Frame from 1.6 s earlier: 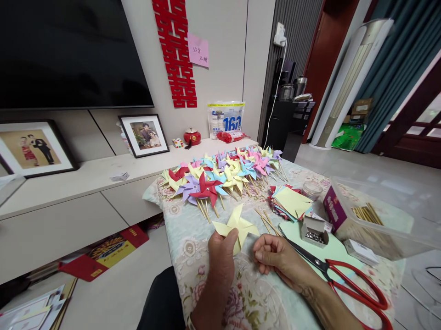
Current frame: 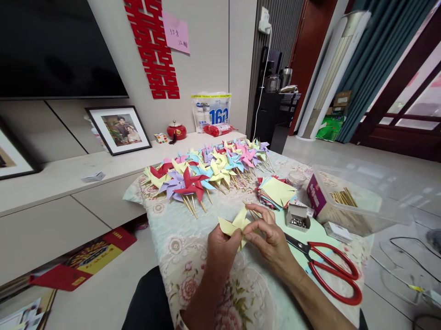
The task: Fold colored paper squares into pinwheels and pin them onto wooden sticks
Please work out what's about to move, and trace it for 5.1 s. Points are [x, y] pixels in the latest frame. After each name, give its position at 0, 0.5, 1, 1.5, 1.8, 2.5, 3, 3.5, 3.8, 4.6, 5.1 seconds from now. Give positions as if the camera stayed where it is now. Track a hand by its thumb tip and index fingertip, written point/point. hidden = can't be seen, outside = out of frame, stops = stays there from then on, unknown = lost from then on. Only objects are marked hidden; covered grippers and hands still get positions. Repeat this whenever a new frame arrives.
left hand: [242, 230]/[239, 228] [244, 231]/[239, 230] [244, 230]/[240, 228] [243, 231]/[240, 231] [244, 232]/[240, 232] [243, 232]/[240, 232] [245, 232]/[243, 230] [246, 232]/[241, 230] [247, 233]/[242, 232] [249, 229]/[246, 222] [241, 223]/[235, 217]
right hand: [245, 230]/[244, 236] [245, 229]/[245, 233] [247, 229]/[246, 236] [246, 230]/[246, 236] [247, 230]/[247, 237] [246, 230]/[248, 232] [245, 230]/[249, 204] [246, 231]/[248, 209] [246, 230]/[248, 211] [248, 226]/[245, 215] [260, 217]/[255, 208]

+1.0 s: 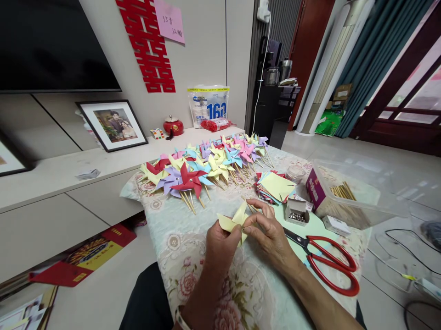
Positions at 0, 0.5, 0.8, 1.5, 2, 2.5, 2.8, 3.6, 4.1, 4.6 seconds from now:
left hand: [242, 225]/[238, 224] [242, 227]/[238, 226] [242, 227]/[238, 228] [242, 227]/[239, 227] [243, 227]/[241, 225] [244, 228]/[240, 225] [245, 228]/[241, 227] [247, 224]/[245, 217] [240, 218]/[233, 212] [242, 223]/[236, 217]
right hand: [245, 224]/[244, 231] [245, 225]/[245, 231] [245, 225]/[246, 232] [244, 226]/[247, 228] [244, 225]/[248, 199] [245, 226]/[247, 204] [245, 225]/[246, 206] [247, 221]/[244, 210] [258, 213]/[254, 203] [343, 183]/[346, 184]

